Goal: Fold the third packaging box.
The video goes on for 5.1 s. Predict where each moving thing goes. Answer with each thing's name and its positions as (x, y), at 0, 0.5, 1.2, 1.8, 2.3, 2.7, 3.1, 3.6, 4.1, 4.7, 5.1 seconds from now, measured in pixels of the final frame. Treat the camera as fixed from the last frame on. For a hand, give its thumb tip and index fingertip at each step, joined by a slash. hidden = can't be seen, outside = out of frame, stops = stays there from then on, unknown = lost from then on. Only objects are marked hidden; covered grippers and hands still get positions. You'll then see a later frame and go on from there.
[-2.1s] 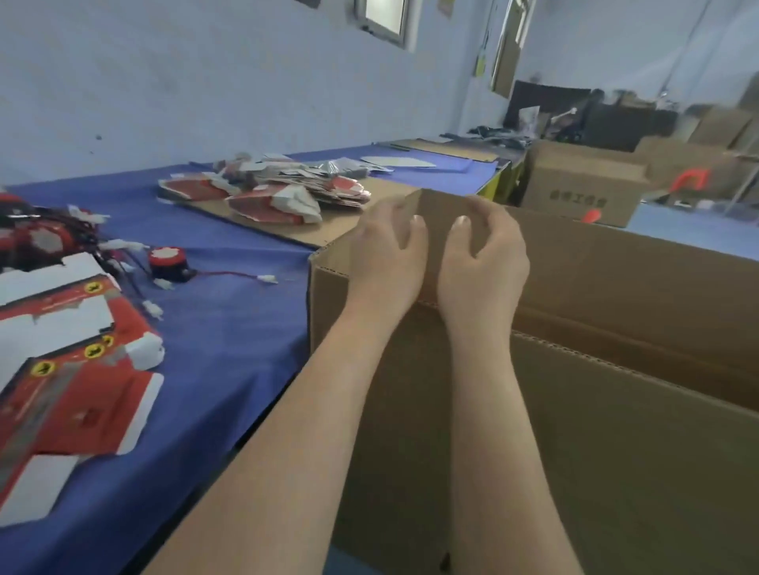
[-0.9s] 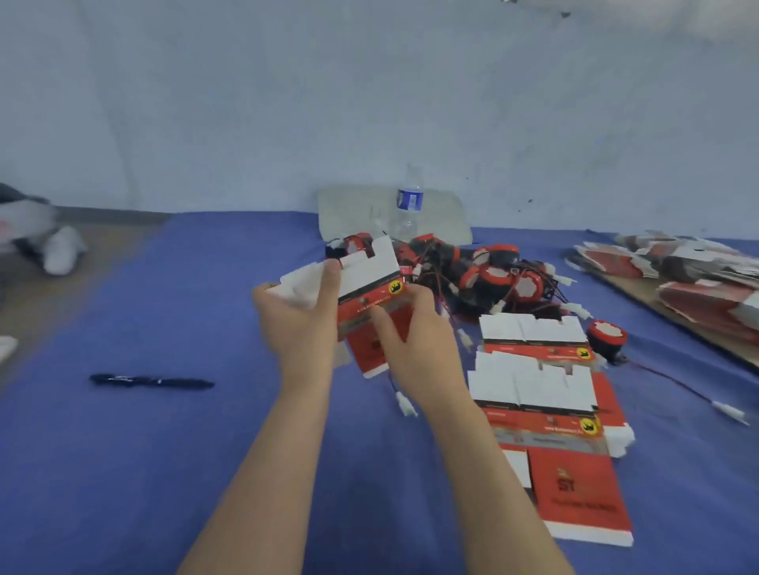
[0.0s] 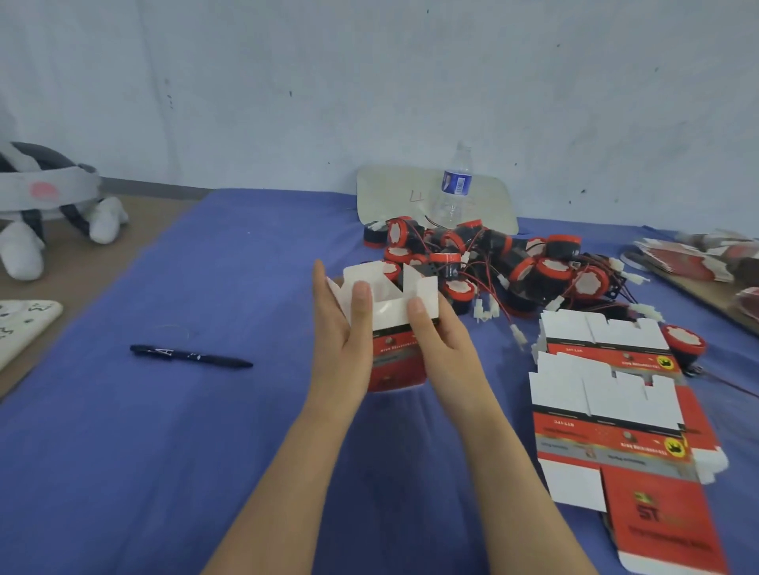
red and white packaging box: (389, 326) (375, 293) (405, 320) (403, 310) (409, 315) (411, 325) (414, 351) (426, 355) (411, 338) (414, 329) (406, 336)
left hand: (362, 279)/(319, 248) (390, 291)/(325, 246) (440, 341)/(390, 267) (445, 346)/(342, 264) (419, 323)/(386, 258) (412, 306)/(382, 277) (397, 301)/(391, 286) (409, 308)/(421, 304) (386, 290)/(400, 281) (399, 313)/(396, 276) (392, 324)/(391, 301)
right hand: (406, 297)/(397, 275) (421, 296)/(438, 267) (441, 297)/(419, 284) (423, 301)/(416, 287) (434, 296)/(439, 260) (437, 301)/(428, 284) (452, 290)/(417, 312) (435, 320)/(412, 315) (433, 308)/(433, 268) (429, 316)/(429, 293) (422, 343)/(420, 306)

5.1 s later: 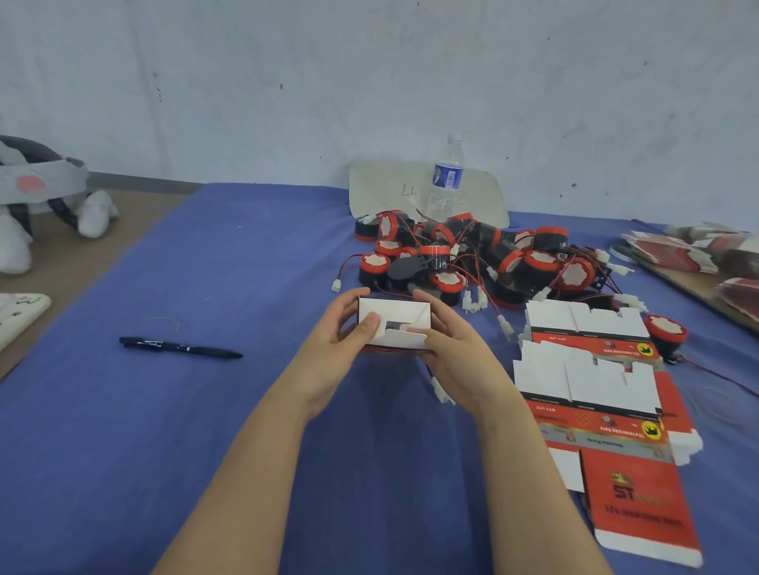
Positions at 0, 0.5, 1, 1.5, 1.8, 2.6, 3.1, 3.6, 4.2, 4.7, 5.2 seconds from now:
red and white packaging box: (394, 325) (393, 326) (379, 334) (403, 307) (383, 313) (373, 299) (381, 298) (367, 322) (393, 308) (360, 314) (352, 323)
left hand: (380, 313)/(379, 290) (375, 315)/(376, 297) (371, 337)/(364, 303) (412, 317)/(402, 309) (375, 310)/(336, 268) (329, 298)/(328, 271) (336, 334)/(357, 328) (327, 314)/(333, 308) (314, 319)/(327, 310) (319, 320)/(299, 276) (336, 323)/(296, 306)
right hand: (410, 331)/(408, 295) (405, 332)/(408, 292) (387, 340)/(394, 293) (411, 314)/(416, 283) (400, 300)/(400, 278) (410, 281)/(404, 278) (374, 316)/(387, 283) (351, 355)/(349, 357) (357, 337)/(380, 307) (356, 341)/(347, 344) (372, 332)/(385, 312)

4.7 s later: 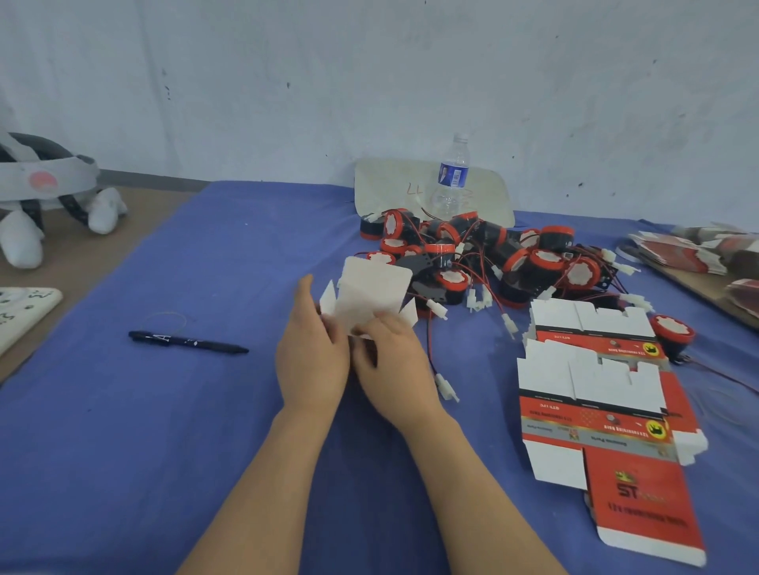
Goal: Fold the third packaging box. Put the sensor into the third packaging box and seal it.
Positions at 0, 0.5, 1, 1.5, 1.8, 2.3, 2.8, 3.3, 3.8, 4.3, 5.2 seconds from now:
red and white packaging box: (365, 311) (357, 320) (355, 328) (332, 320) (309, 308) (320, 324) (353, 342) (354, 324) (372, 331) (371, 329) (380, 332)
round red and black wired sensor: (379, 258) (379, 258) (379, 258) (379, 258) (368, 309) (386, 312) (362, 300) (355, 323) (358, 325) (360, 326) (363, 330)
left hand: (324, 317)/(305, 272) (341, 319)/(302, 302) (324, 321)/(309, 311) (290, 320)/(289, 303) (273, 317)/(268, 297) (273, 313)/(274, 296) (317, 322)/(333, 310) (343, 318)/(343, 307) (351, 317)/(348, 321) (371, 321)/(354, 310) (368, 328)/(350, 324)
right hand: (361, 337)/(352, 341) (377, 329)/(389, 310) (383, 330)/(373, 326) (431, 319)/(419, 303) (469, 297)/(457, 310) (373, 316)/(404, 289) (358, 318)/(356, 264) (349, 323)/(358, 318) (446, 320)/(438, 289) (395, 299)/(388, 293) (426, 309)/(421, 298)

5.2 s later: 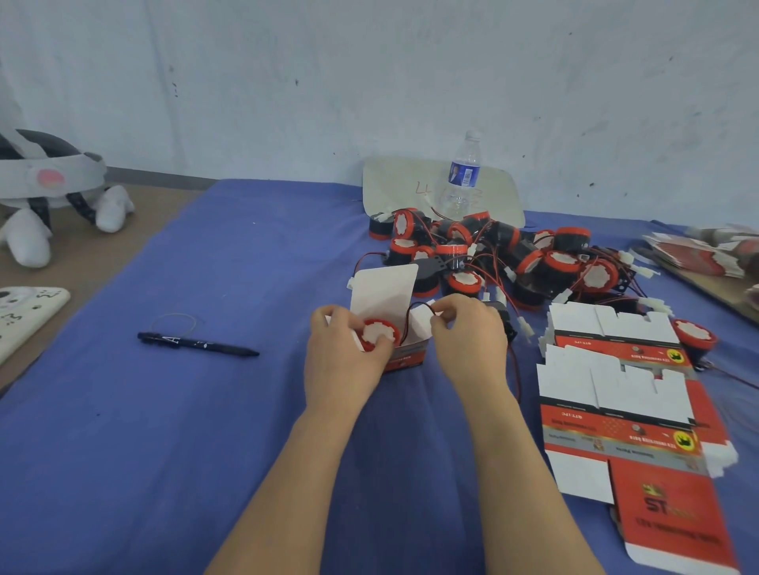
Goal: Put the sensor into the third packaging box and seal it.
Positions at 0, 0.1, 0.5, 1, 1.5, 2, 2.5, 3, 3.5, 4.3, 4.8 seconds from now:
left hand: (381, 332)/(363, 327) (381, 332)/(363, 328) (388, 330)/(364, 325) (385, 329)/(361, 327) (384, 330)/(358, 325) (383, 330)/(362, 328) (383, 329)/(364, 329) (384, 328)/(363, 328) (384, 330)/(365, 324) (367, 324)/(372, 312) (364, 334)/(372, 326)
right hand: (441, 312)/(435, 301) (434, 313)/(430, 301) (415, 311)/(402, 300) (401, 310)/(404, 332) (411, 318)/(411, 252) (416, 293)/(431, 304) (406, 309)/(412, 329) (399, 313)/(407, 322) (407, 330)/(446, 298) (403, 332)/(393, 330) (394, 345)/(395, 325)

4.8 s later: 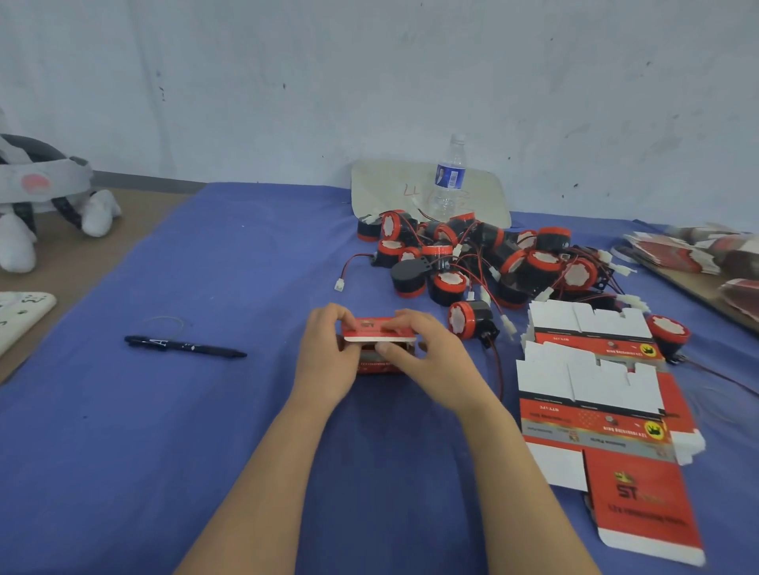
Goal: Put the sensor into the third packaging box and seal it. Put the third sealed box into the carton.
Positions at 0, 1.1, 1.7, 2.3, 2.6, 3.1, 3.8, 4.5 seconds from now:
red and white packaging box: (379, 345) (383, 347) (384, 348) (383, 347) (379, 345) (378, 344) outside hidden
left hand: (351, 333)/(357, 325) (373, 337)/(379, 320) (364, 344)/(391, 321) (372, 343)/(390, 319) (365, 325)/(365, 301) (356, 338)/(374, 326) outside outside
right hand: (379, 344)/(379, 324) (396, 336)/(387, 319) (403, 344)/(386, 317) (403, 342)/(384, 317) (399, 326)/(394, 315) (402, 332)/(386, 322) unknown

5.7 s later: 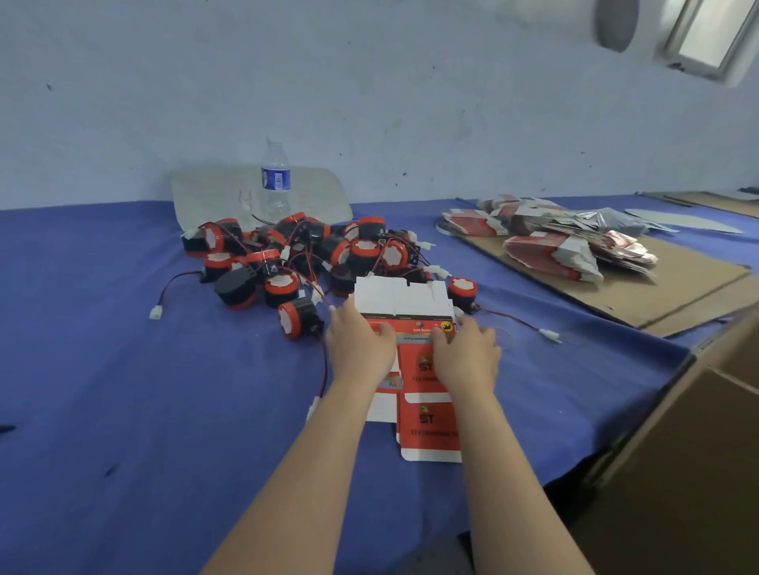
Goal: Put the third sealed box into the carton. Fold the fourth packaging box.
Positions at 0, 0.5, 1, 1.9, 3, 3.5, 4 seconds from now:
stack of flat red and white boxes: (406, 338) (405, 329) (416, 305) (429, 330) (400, 369) (398, 389) (398, 389)
red and white packaging box: (406, 330) (405, 322) (415, 298) (428, 323) (400, 354) (402, 309) (198, 277)
left hand: (379, 319)/(359, 300) (386, 318)/(372, 316) (401, 300)/(383, 278) (415, 330)/(398, 312) (362, 341)/(347, 328) (366, 291)/(351, 281) (221, 270)/(178, 265)
right hand: (439, 325)/(460, 320) (424, 315)/(437, 316) (433, 293)/(449, 288) (439, 333)/(456, 318) (427, 347)/(452, 333) (433, 310)/(458, 285) (226, 277)/(227, 242)

